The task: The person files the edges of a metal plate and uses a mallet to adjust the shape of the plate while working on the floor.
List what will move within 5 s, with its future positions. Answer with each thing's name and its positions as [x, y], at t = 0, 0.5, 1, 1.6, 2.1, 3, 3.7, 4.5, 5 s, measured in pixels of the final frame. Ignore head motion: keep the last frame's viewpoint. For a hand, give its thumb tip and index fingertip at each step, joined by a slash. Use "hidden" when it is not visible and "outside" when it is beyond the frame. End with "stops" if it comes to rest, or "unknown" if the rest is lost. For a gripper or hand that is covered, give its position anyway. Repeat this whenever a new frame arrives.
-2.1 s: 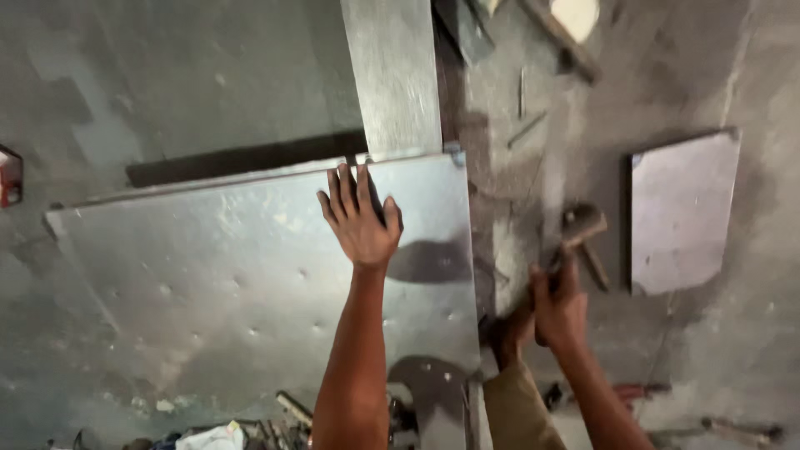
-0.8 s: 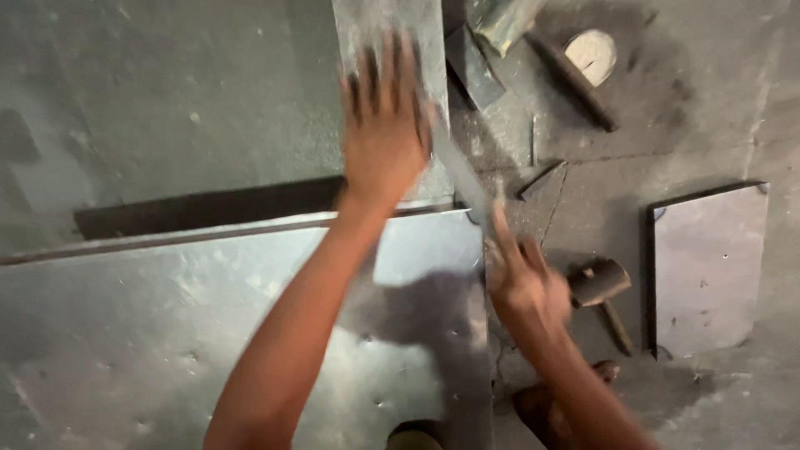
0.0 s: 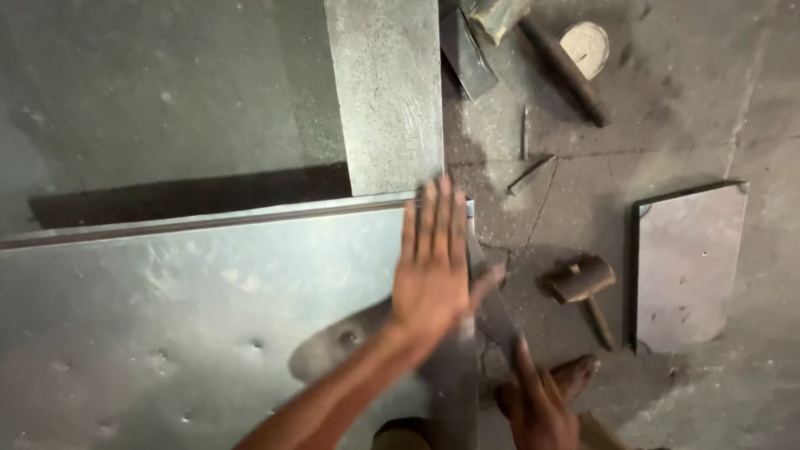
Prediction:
long flat metal file with wooden handle: [500, 319] [508, 316] [507, 316] [499, 288] [499, 276] [498, 319] [544, 343] [523, 309] [495, 369]
large dimpled metal plate: [212, 354] [212, 354] [212, 354] [212, 354] [212, 354] [212, 354] [219, 361] [223, 364] [219, 376]
left hand: [516, 256]/[462, 174] [515, 254]/[460, 176] [518, 258]/[463, 173] [492, 247]/[437, 165] [497, 238]/[438, 151] [507, 261]/[449, 180] [318, 164]/[303, 195] [329, 180]/[324, 197] [327, 186]/[323, 213]
right hand: [510, 371]/[526, 326] [523, 366]/[531, 326] [519, 370]/[524, 325] [512, 350]/[517, 294] [515, 326]/[515, 280] [514, 347]/[518, 308] [536, 370]/[536, 304] [512, 384]/[492, 328] [483, 445]/[497, 330]

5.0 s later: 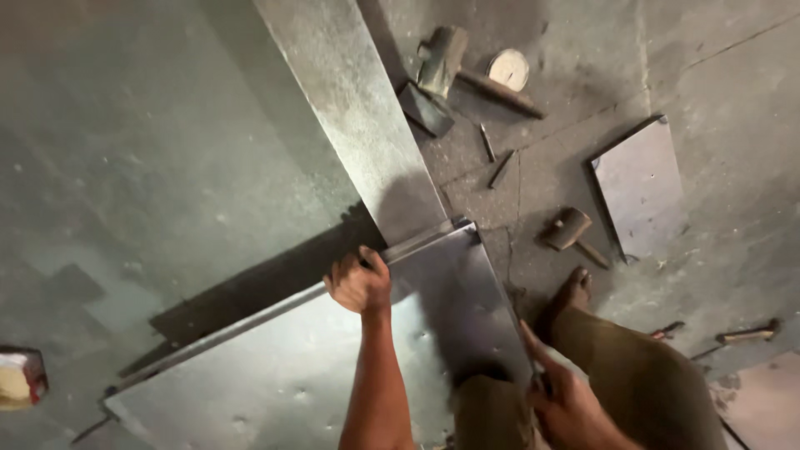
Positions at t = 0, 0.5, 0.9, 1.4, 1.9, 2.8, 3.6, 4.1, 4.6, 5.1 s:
long flat metal file with wooden handle: [518, 328] [490, 302] [534, 310] [564, 234] [593, 228] [553, 209] [494, 262] [484, 280] [546, 309] [497, 277]
large dimpled metal plate: [331, 394] [331, 393] [329, 384] [339, 384] [319, 379] [319, 388] [321, 385] [321, 385] [342, 383] [363, 383]
left hand: [360, 243]/[363, 260] [359, 245]/[360, 258] [360, 242]/[361, 257] [373, 216]/[361, 224] [268, 334]/[235, 345] [278, 330]/[248, 343] [273, 332]/[244, 345] [267, 335]/[235, 349] [274, 325]/[235, 333] [358, 290]/[322, 278]
right hand: [526, 375]/[510, 303] [489, 340]/[497, 284] [544, 342]/[518, 283] [562, 256]/[542, 205] [639, 258]/[590, 209] [558, 237]/[565, 231] [518, 308]/[498, 251] [510, 329]/[492, 274] [550, 346]/[537, 282] [482, 329]/[501, 279]

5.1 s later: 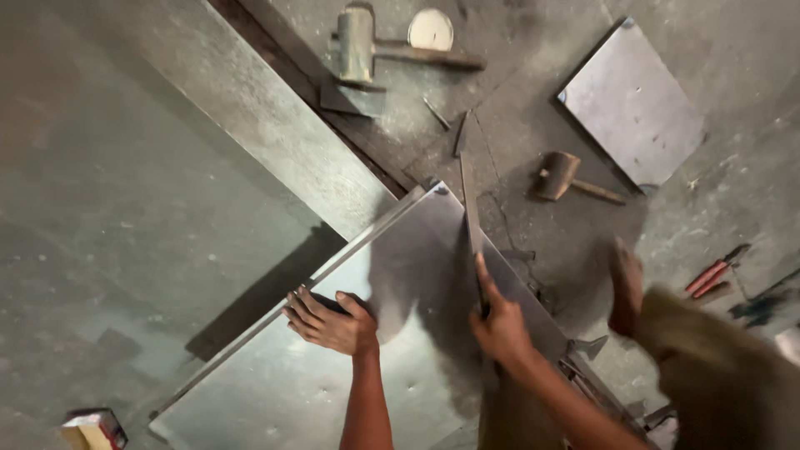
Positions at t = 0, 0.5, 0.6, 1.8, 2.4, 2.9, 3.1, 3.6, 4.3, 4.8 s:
long flat metal file with wooden handle: [475, 244] [433, 230] [441, 208] [546, 362] [545, 344] [532, 365] [564, 323] [553, 305] [523, 377] [527, 361]
large dimpled metal plate: [369, 381] [391, 336] stops
left hand: [334, 291]/[298, 288] [341, 284]/[301, 281] [339, 284]/[299, 281] [609, 324]/[638, 302] [578, 306]/[607, 267] [564, 329]/[598, 292] [620, 288]/[653, 259] [612, 267]/[640, 232] [544, 347]/[574, 296] [558, 333]/[590, 295]
right hand: [473, 301]/[479, 245] [463, 288]/[437, 236] [465, 246]/[445, 197] [509, 376]/[536, 367] [505, 388]/[517, 377] [498, 399]/[515, 383] [520, 347]/[546, 336] [498, 346]/[510, 337] [494, 410]/[518, 396] [485, 394]/[500, 381]

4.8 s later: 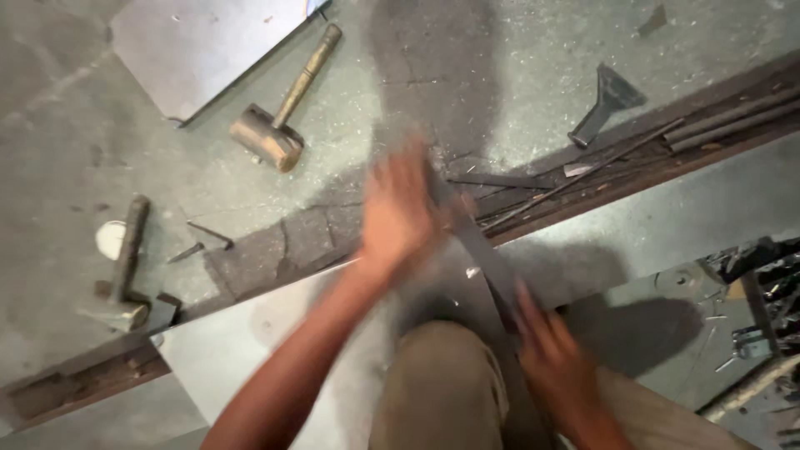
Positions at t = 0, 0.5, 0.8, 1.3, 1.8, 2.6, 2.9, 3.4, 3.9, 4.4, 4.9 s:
long flat metal file with wooden handle: [490, 262] [471, 250] [444, 199] [465, 227] [500, 251] [518, 318] [487, 251] [484, 309] [551, 171] [526, 216] [494, 219]
left hand: [460, 202]/[411, 137] [430, 181]/[385, 120] [402, 138]/[349, 82] [430, 169]/[391, 96] [321, 233]/[298, 214] [330, 224]/[313, 213] [329, 223]/[314, 214] [322, 222]/[313, 223] [321, 221]/[312, 223] [323, 221]/[312, 225] [327, 216]/[313, 205]
right hand: [526, 334]/[520, 302] [502, 318]/[495, 291] [488, 270]/[480, 232] [505, 293]/[500, 267] [503, 298]/[500, 240] [519, 375]/[519, 301] [488, 315]/[491, 261] [466, 356]/[487, 289] [560, 235]/[526, 175] [566, 252]/[497, 215] [502, 237]/[464, 201]

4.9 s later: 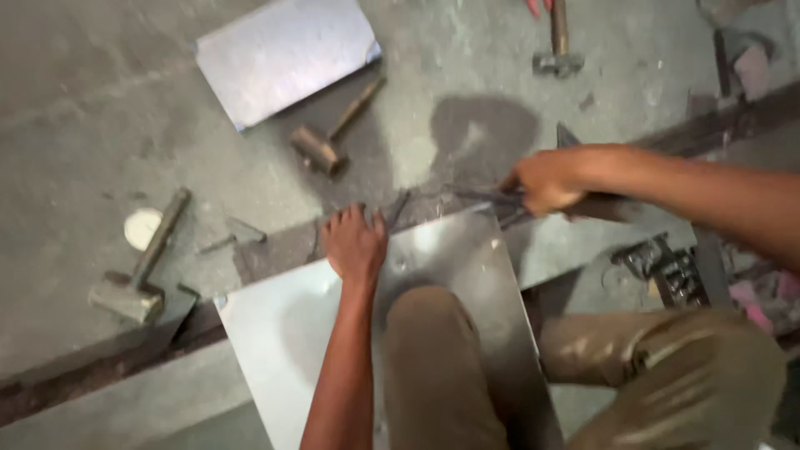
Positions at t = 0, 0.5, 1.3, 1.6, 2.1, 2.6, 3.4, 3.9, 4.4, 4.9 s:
long flat metal file with wooden handle: [519, 200] [511, 214] [560, 218] [517, 213] [491, 223] [494, 236] [491, 220] [493, 182] [475, 182] [490, 164]
left hand: [379, 207]/[362, 201] [486, 186]/[475, 197] [500, 189]/[484, 203] [498, 186]/[469, 206] [463, 185]/[450, 165] [469, 193]/[449, 165] [373, 217]/[358, 229] [371, 213]/[357, 223] [372, 213]/[359, 223] [361, 236]/[345, 227]
right hand: [529, 207]/[494, 192] [532, 218]/[502, 213] [601, 233]/[553, 211] [540, 224]/[522, 221] [520, 293]/[504, 239] [518, 304]/[503, 253] [482, 248]/[479, 211] [470, 221]/[497, 174] [479, 218]/[477, 183] [497, 197]/[496, 165]

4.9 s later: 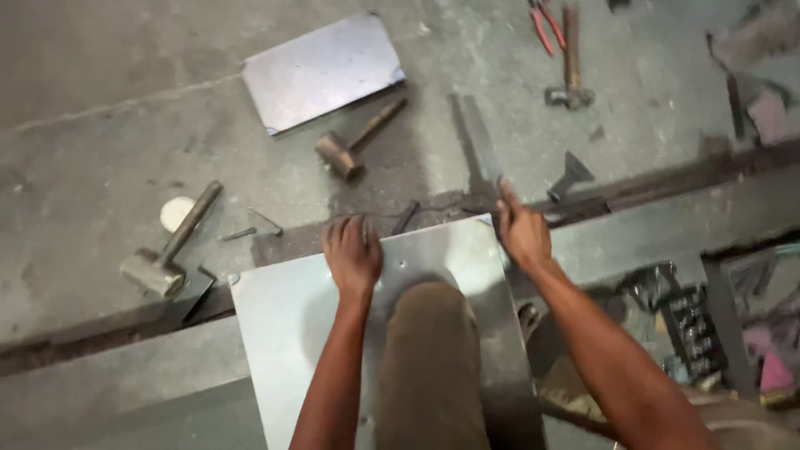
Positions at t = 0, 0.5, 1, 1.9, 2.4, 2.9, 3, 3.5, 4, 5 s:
long flat metal file with wooden handle: [495, 179] [215, 230] [150, 330] [174, 323] stops
large dimpled metal plate: [375, 394] [375, 394] [375, 394] [357, 431] outside outside outside outside outside outside
thin flat metal strip: hidden hidden hidden [284, 215] [392, 221] [439, 251] [437, 259] [502, 276] [501, 271] [475, 243]
left hand: [370, 236]/[356, 227] [288, 407]/[286, 420] [306, 403]/[298, 417] [246, 421]/[253, 432] [501, 342]/[448, 362] [522, 377]/[500, 430] [522, 386]/[500, 438] outside outside [531, 373]/[508, 414]
right hand: [501, 211]/[502, 182] [250, 225]/[252, 210] [154, 286]/[159, 273] [280, 228]/[281, 223] [394, 232]/[384, 226] [446, 265]/[427, 256] [449, 268]/[431, 260] [500, 265]/[488, 274] [503, 261]/[483, 261] [489, 240]/[468, 245]

